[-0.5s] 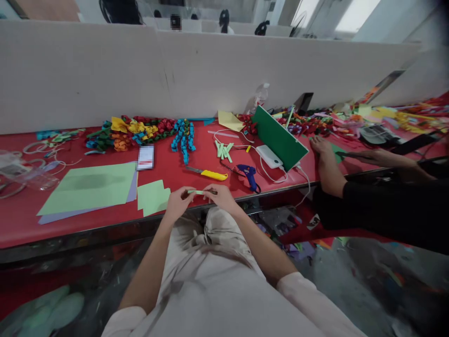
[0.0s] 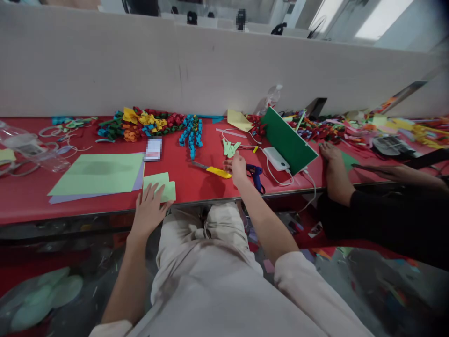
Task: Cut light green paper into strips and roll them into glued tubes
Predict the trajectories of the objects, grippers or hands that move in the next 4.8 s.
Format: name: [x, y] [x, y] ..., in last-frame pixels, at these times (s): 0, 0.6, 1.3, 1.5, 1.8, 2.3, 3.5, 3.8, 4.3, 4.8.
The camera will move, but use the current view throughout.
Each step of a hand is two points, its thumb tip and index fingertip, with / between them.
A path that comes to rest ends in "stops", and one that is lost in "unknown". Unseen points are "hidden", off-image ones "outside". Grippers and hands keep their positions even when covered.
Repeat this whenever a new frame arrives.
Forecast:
folded light green paper strip: [210, 184] [220, 180] [210, 188] [209, 192] [260, 184] [196, 197] [223, 156] stops
small light green paper square: [156, 183] [161, 190] [163, 188] [163, 188] [166, 188] [163, 189] [198, 187] [204, 189] stops
left hand: [171, 199]/[166, 186] [154, 199]/[160, 188] [202, 196]/[205, 186] [202, 196]/[207, 192] [168, 193]/[175, 186] [190, 198]/[192, 187] [198, 194]/[194, 185] [198, 185]/[194, 190] [202, 178]/[202, 179] [204, 182]/[202, 181]
right hand: [234, 153]/[231, 156] [227, 191]/[223, 186] [219, 192]/[219, 190] [214, 196]/[213, 190] [257, 188]/[252, 184] [206, 193]/[207, 194] [210, 187]/[210, 193] [213, 183]/[212, 188] [217, 183]/[207, 180] [211, 183]/[208, 180]

